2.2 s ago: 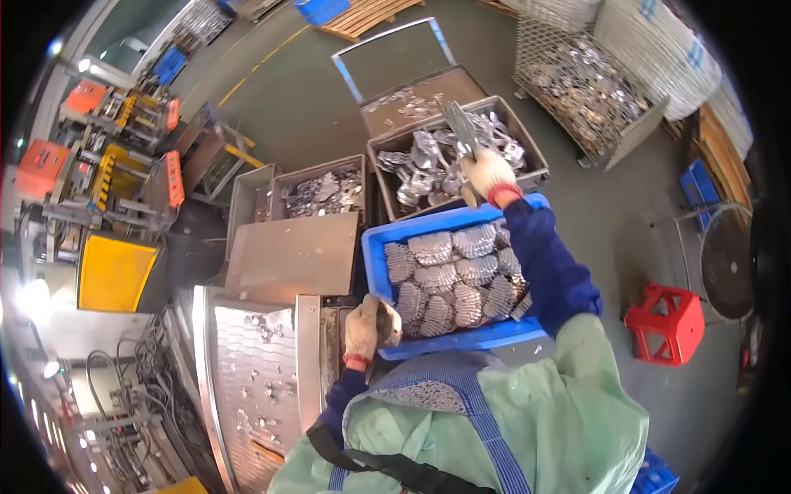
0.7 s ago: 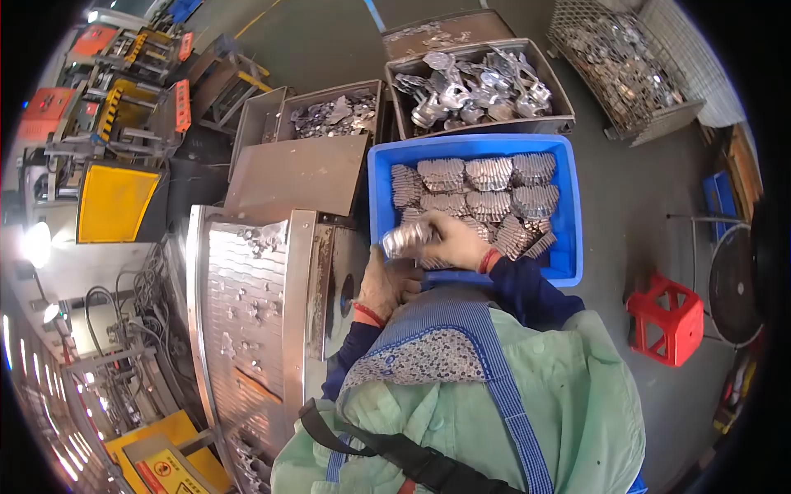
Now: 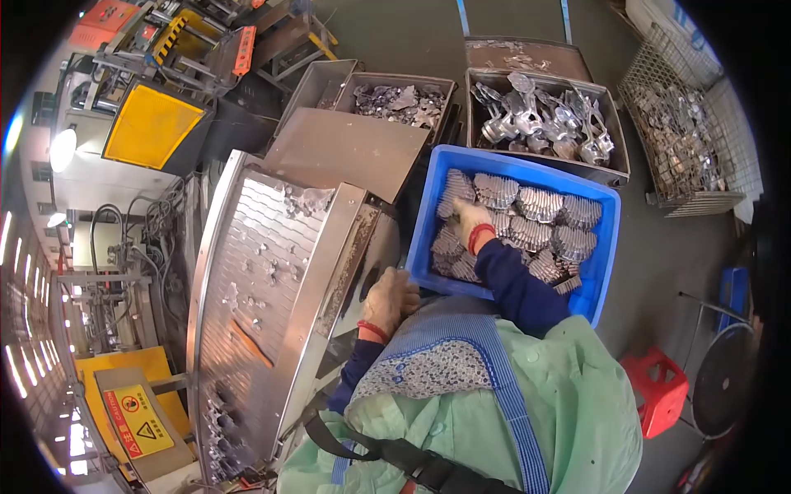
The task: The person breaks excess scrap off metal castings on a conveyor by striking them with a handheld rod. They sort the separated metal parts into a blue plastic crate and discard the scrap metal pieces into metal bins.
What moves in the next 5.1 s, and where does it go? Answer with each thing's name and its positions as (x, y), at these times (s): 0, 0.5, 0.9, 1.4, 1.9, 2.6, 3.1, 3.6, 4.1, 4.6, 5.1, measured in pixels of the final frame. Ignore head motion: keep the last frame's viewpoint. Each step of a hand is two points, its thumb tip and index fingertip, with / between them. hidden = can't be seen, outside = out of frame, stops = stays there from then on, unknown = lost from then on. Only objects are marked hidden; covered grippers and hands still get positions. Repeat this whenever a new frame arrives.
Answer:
orange rod: (251, 342) (251, 342) (251, 342) (247, 331) (224, 325) (200, 376) (214, 341) (189, 335) (177, 307) (211, 311) (192, 317)
finned metal casting: hidden hidden (209, 414) (209, 414) (209, 414) (215, 406) (229, 346) (239, 325) (239, 319) (240, 318) (238, 313)
scrap metal runner with flat plate: hidden hidden (202, 431) (202, 431) (202, 431) (193, 409) (197, 355) (208, 316) (210, 306) (210, 301) (216, 289)
left hand: (390, 267)/(410, 275) (394, 277)/(411, 284) (348, 293)/(354, 292) (265, 333)/(260, 339) (236, 326)/(243, 318) (214, 376)/(216, 375) (239, 349)/(244, 343) (211, 338)/(215, 337) (203, 314)/(203, 312) (220, 311)/(221, 311) (214, 329)/(213, 328)
right hand: (455, 199)/(456, 199) (462, 192)/(465, 191) (455, 214)/(452, 206) (371, 264)/(375, 263) (292, 309)/(292, 304) (264, 328)/(265, 318) (270, 336)/(247, 325) (268, 316)/(258, 318) (266, 311)/(259, 314) (263, 303)/(256, 307) (262, 302)/(260, 301)

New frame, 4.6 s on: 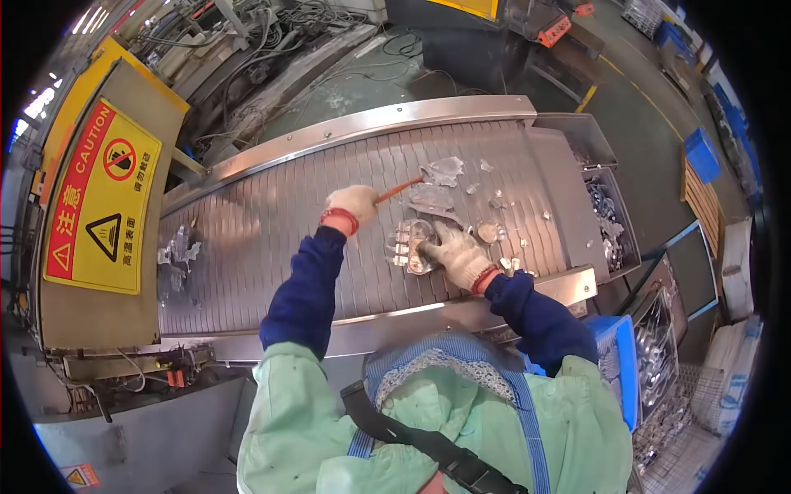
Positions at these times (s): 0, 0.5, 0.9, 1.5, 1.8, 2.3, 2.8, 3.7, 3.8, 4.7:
orange rod: (389, 194) (388, 183) (377, 195) (358, 231) (347, 261) (366, 290) stops
finned metal casting: (417, 245) (411, 231) (418, 234) (433, 240) (450, 253) (527, 319) (603, 444) (578, 442) (578, 440) (575, 436)
scrap metal runner with flat plate: (441, 206) (453, 201) (459, 204) (475, 217) (498, 238) (571, 315) (610, 452) (577, 462) (577, 459) (568, 458)
left hand: (380, 196)/(373, 193) (375, 219)/(367, 211) (367, 252)/(360, 246) (363, 264)/(358, 272) (362, 277)/(352, 273) (509, 302)/(503, 293) (603, 434)/(603, 419) (586, 446)/(577, 427) stops
right hand: (441, 255)/(425, 244) (433, 247)/(427, 241) (433, 252)/(429, 248) (443, 256)/(440, 243) (460, 260)/(450, 246) (512, 333)/(511, 318) (587, 459)/(577, 451) (567, 456)/(545, 459) (569, 454)/(546, 456) (563, 450)/(543, 455)

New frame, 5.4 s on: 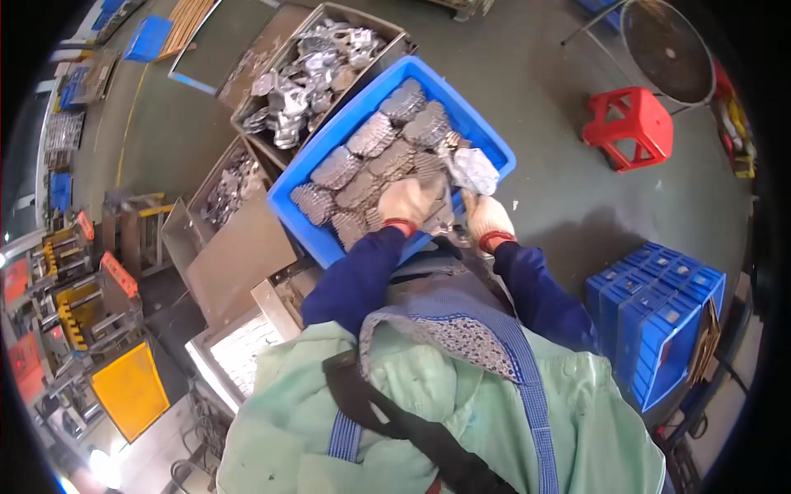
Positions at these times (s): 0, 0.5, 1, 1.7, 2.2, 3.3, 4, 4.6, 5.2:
finned metal casting: (434, 201) (434, 201) (363, 214) (326, 290) (364, 234) (391, 161) stops
scrap metal runner with flat plate: (471, 183) (472, 178) (460, 132) (277, 111) (277, 108) (277, 108) (277, 108) (277, 108) hidden
left hand: (443, 176)/(420, 191) (445, 171)/(420, 185) (344, 191)/(348, 207) (303, 286)/(329, 287) (338, 225)/(369, 226) (350, 257)/(370, 255) (357, 260)/(374, 258) (359, 266)/(375, 264) (313, 338)/(315, 329)
right hand: (466, 189)/(477, 207) (466, 186)/(476, 201) (441, 151)/(450, 154) (277, 134)/(274, 109) (389, 243)/(366, 223) (397, 173)/(410, 160) (402, 160)/(397, 171) (392, 172)/(382, 184) (352, 233)/(353, 242)

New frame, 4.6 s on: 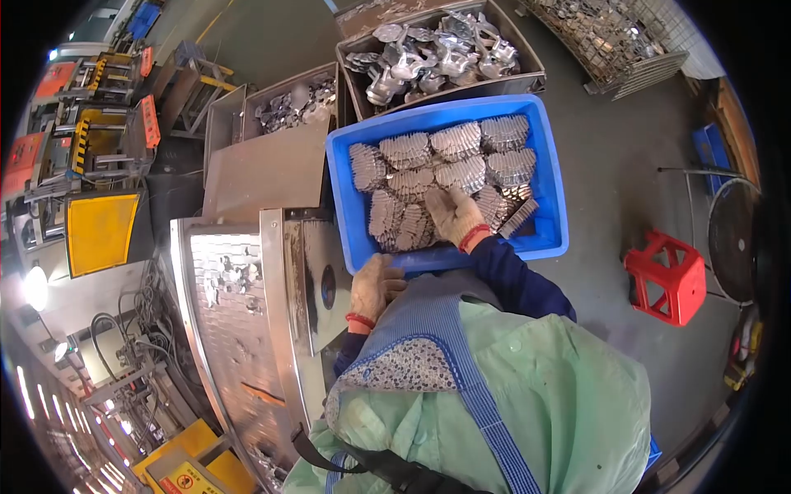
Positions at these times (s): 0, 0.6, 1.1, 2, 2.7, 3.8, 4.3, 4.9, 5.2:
orange rod: (263, 395) (263, 395) (248, 394) hidden (240, 418) (229, 416) (217, 413) (234, 385) (238, 381)
finned metal casting: hidden hidden (247, 465) (244, 451) (230, 407) (238, 381) (229, 379) (228, 374) (230, 371)
scrap metal runner with flat plate: hidden hidden (249, 477) hidden (227, 427) (216, 384) (208, 375) (211, 358) (214, 351)
left hand: (376, 254)/(390, 259) (295, 292)/(300, 284) (259, 385)/(251, 394) (254, 443)/(255, 446) (256, 410)/(255, 406) (252, 411)/(250, 412) (242, 410)/(236, 414) (256, 389)/(255, 389) (257, 384)/(260, 385)
right hand: (456, 187)/(440, 191) (389, 220)/(384, 227) (273, 320)/(278, 310) (262, 351)/(262, 348) (252, 372)/(237, 364) (278, 376)/(255, 362) (264, 365)/(251, 365) (257, 362)/(255, 359) (256, 359)/(254, 356)

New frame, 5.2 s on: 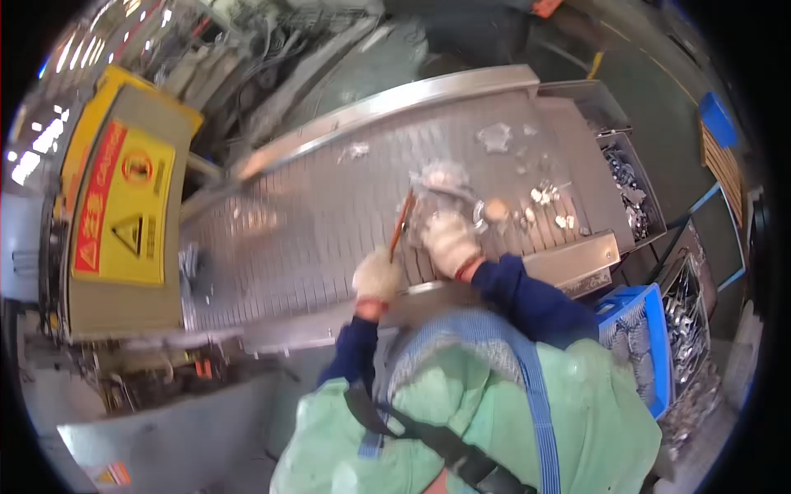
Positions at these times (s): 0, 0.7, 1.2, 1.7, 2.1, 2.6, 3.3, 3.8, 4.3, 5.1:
orange rod: (400, 226) (404, 228) (380, 226) (391, 227) (357, 234) stops
finned metal casting: (429, 219) (435, 220) (438, 221) (439, 228) (502, 229) (593, 367) (601, 426) (600, 410) stops
scrap metal runner with flat plate: (455, 186) (460, 184) (463, 180) (469, 179) (549, 204) (606, 373) (589, 431) (584, 427) (585, 426) (592, 412)
left hand: (394, 250)/(385, 248) (400, 253)/(392, 254) (385, 260)/(380, 259) (387, 257)/(389, 259) (369, 259)/(362, 259) (562, 298)/(563, 274) (604, 426)/(608, 413) (610, 415)/(607, 412) (603, 413)/(604, 401) (614, 422)/(612, 403)
right hand: (428, 236)/(425, 228) (433, 237)/(426, 228) (471, 204)/(481, 191) (478, 200)/(480, 198) (546, 238)/(558, 240) (604, 396)/(603, 397) (595, 454)/(582, 450) (591, 434)/(579, 437) (589, 430)/(575, 437) (596, 431)/(581, 428)

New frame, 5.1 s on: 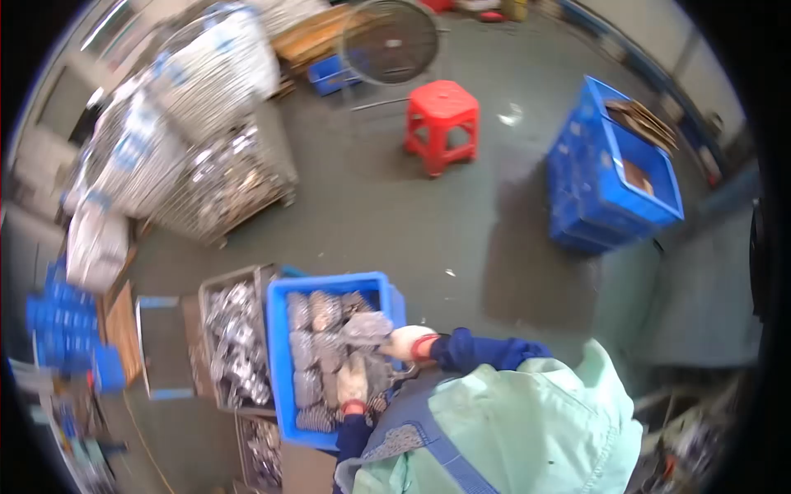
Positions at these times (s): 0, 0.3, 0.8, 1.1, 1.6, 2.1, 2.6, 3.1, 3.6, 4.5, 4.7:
finned metal casting: (374, 372) (377, 374) (370, 359) (377, 362) (333, 409) (334, 402) (342, 431) (340, 398) (331, 398) (332, 391) hidden
scrap metal runner with flat plate: (373, 335) (374, 336) (382, 327) (381, 326) (399, 305) (291, 323) (229, 370) (240, 378) (240, 378) hidden hidden
left hand: (359, 354)/(355, 361) (358, 353)/(365, 363) (361, 347)/(360, 358) (365, 352)/(363, 360) (315, 403)/(325, 405) (328, 406)/(328, 407) (332, 437)/(340, 439) (325, 407)/(337, 398) (327, 406)/(329, 412) (325, 396)/(331, 417) (318, 350)/(317, 370)
right hand: (381, 349)/(396, 347) (383, 348)/(398, 349) (377, 345)/(399, 345) (379, 342)/(399, 339) (382, 328)/(401, 330) (272, 340)/(283, 341) (229, 375)/(216, 359) (356, 403)/(341, 393) (325, 386)/(337, 385) (379, 346)/(377, 351) (404, 237)/(402, 244)

